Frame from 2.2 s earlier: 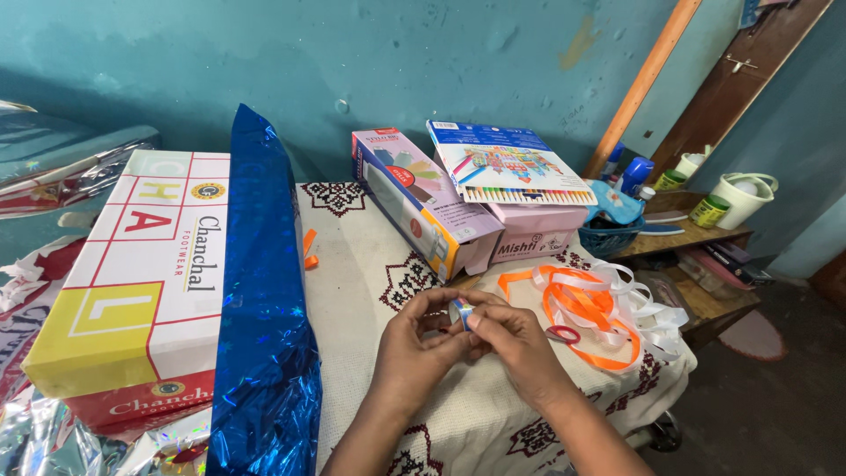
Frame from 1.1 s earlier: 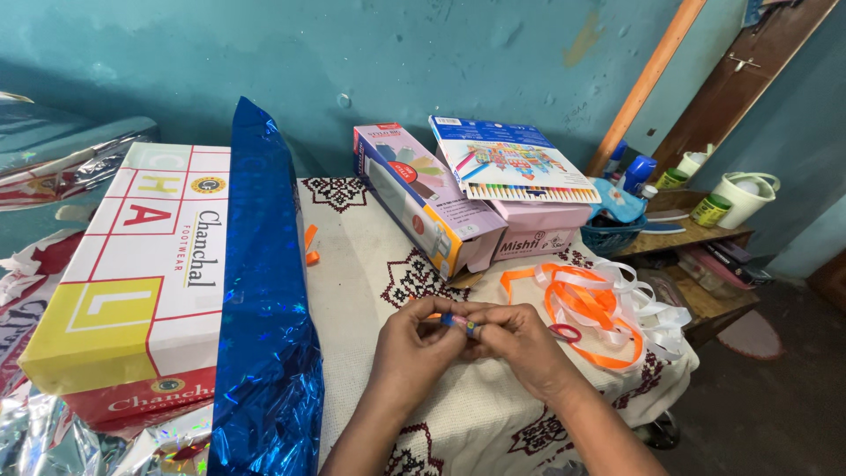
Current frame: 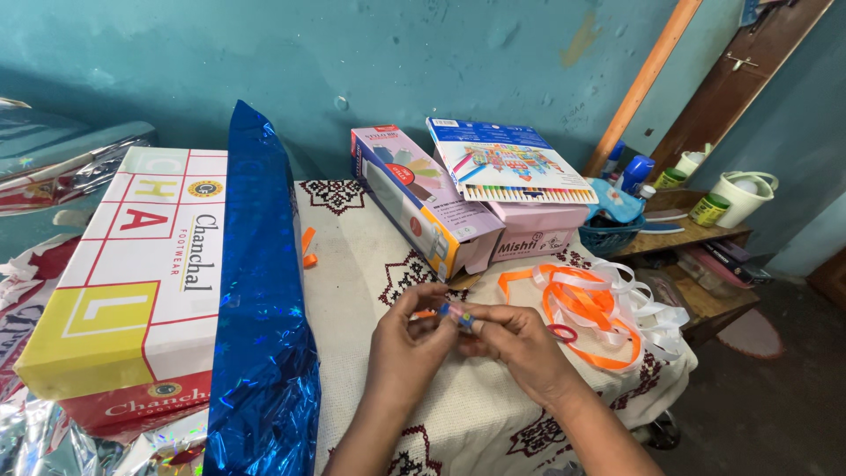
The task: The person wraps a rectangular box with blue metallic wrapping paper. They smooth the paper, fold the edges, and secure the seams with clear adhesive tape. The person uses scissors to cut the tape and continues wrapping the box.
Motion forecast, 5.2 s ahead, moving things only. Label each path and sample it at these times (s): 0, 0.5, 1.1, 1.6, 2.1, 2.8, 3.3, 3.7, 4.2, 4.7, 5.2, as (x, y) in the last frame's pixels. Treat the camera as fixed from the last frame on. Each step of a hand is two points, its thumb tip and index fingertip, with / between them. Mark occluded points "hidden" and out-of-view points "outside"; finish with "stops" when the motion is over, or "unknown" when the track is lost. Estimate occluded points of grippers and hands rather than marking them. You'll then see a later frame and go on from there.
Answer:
left hand: (455, 317)/(449, 292) (455, 322)/(445, 313) (450, 328)/(437, 319) (447, 321)/(423, 307) (442, 324)/(438, 322) (459, 330)/(439, 321) (452, 320)/(438, 303) (446, 318)/(440, 314) (458, 330)/(435, 320) (450, 318)/(434, 313) (448, 312)/(466, 281)
right hand: (477, 324)/(456, 311) (468, 325)/(451, 311) (463, 331)/(449, 317) (466, 325)/(454, 314) (461, 332)/(451, 316) (463, 331)/(451, 317) (464, 325)/(453, 312) (464, 327)/(454, 314) (464, 328)/(454, 314) (466, 324)/(456, 314) (482, 311)/(463, 310)

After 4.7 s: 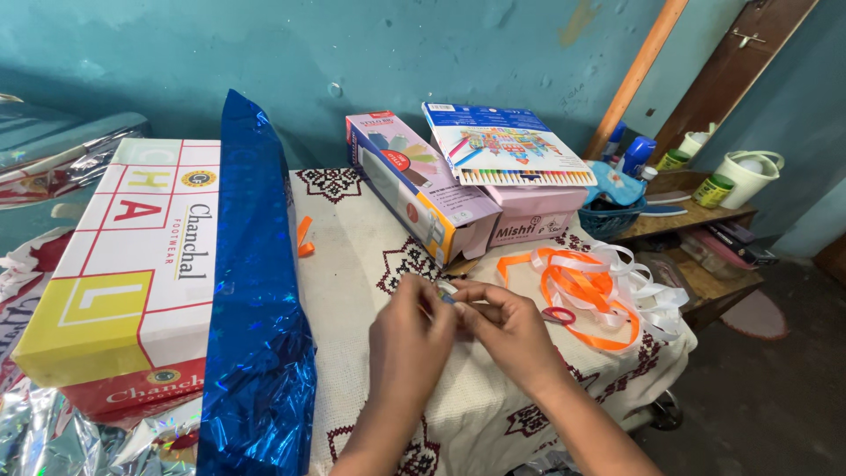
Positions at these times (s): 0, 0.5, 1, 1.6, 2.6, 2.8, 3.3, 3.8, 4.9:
small blue tape roll: (446, 292) (458, 299) (470, 305) (470, 312) (457, 295) (455, 294) (458, 301) (459, 303) (444, 301)
left hand: (445, 303)/(430, 299) (443, 297)/(460, 267) (458, 305)/(468, 280) (456, 313)/(469, 289) (442, 305)/(444, 288) (449, 311)/(448, 291) (448, 314)/(447, 308) (445, 318)/(447, 313) (430, 309)/(433, 300)
right hand: (463, 310)/(453, 299) (478, 296)/(460, 296) (488, 303)/(466, 313) (482, 310)/(466, 322) (483, 294)/(478, 278) (473, 300)/(468, 288) (475, 299)/(467, 296) (471, 304)/(470, 305) (485, 289)/(467, 293)

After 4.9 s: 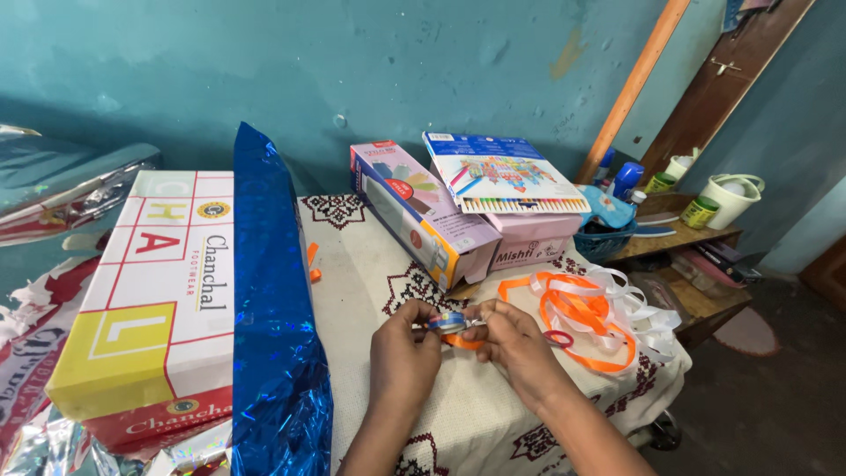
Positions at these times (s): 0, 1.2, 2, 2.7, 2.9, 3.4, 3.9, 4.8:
small blue tape roll: (448, 323) (457, 343) (506, 337) (495, 337) (494, 341) (484, 348) (482, 350) (475, 350)
red-handled scissors: (554, 341) (554, 341) (554, 341) (554, 341) (538, 350) (544, 355) stops
left hand: (435, 331)/(438, 322) (466, 345)/(453, 346) (515, 308)/(513, 304) (512, 299)/(505, 300) (506, 300)/(499, 302) (493, 300)/(490, 300) (487, 306)/(485, 307) (481, 304)/(478, 305)
right hand: (488, 310)/(470, 315) (503, 307)/(489, 311) (520, 301)/(526, 288) (531, 299)/(523, 284) (547, 353)/(553, 332) (558, 371)/(558, 344) (558, 380)/(573, 364) (555, 385)/(562, 353)

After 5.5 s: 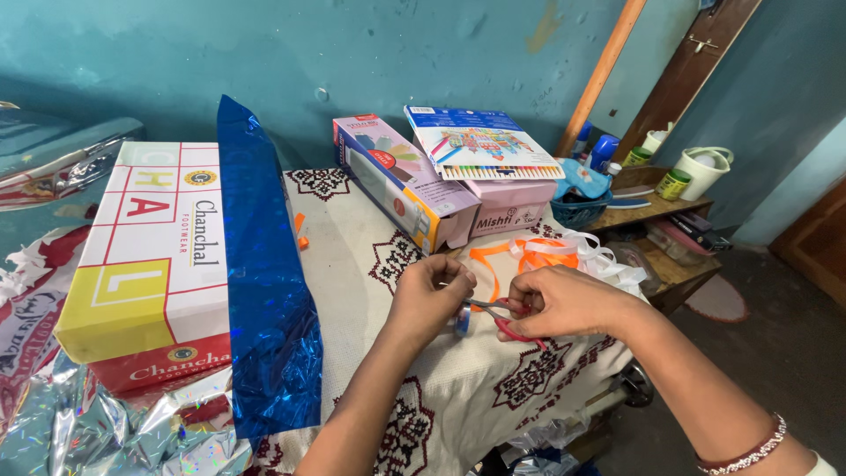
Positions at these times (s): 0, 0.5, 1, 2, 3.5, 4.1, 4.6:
red-handled scissors: (502, 313) (504, 316) (508, 317) (529, 305) hidden hidden hidden
piece of clear tape: hidden hidden hidden (457, 264) (212, 189) (229, 177) (232, 195)
left hand: (471, 276)/(468, 281) (474, 276)/(471, 281) (477, 278)/(470, 279) (464, 253)/(459, 267) (186, 197)/(209, 212) (215, 177)/(234, 194) (218, 178)/(232, 203)
right hand: (511, 334)/(522, 316) (513, 344)/(534, 320) (521, 337)/(539, 324) (532, 325)/(531, 318) (224, 184)/(230, 173) (233, 195)/(224, 181) (244, 203)/(233, 194)

